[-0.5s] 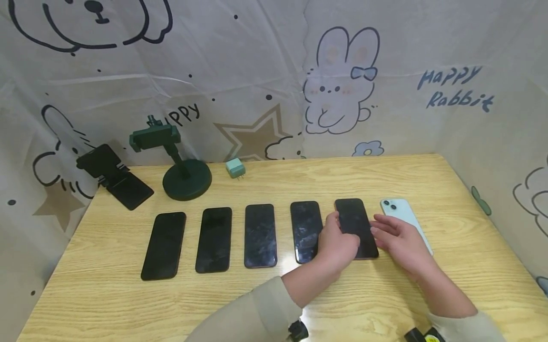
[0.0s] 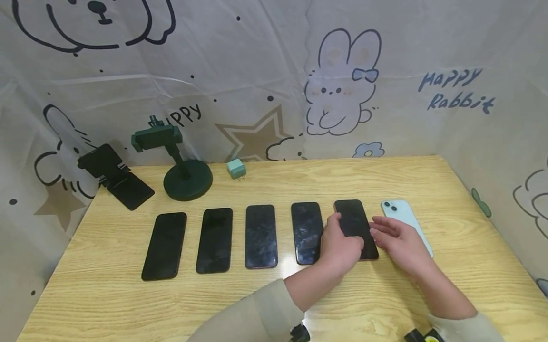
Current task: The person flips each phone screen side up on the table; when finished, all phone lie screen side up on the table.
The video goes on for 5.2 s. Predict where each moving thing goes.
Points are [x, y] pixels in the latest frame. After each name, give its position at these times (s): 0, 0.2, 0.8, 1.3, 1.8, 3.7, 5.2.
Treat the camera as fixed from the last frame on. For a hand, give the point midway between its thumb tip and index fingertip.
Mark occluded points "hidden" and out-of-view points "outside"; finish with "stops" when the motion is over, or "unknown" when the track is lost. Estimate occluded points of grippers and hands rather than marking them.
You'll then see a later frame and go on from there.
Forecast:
left hand: [347, 224] [351, 220] [390, 227] [398, 226] [403, 226] [392, 221] unknown
right hand: [370, 220] [380, 216] [414, 215] [412, 218] [414, 220] [420, 223] unknown

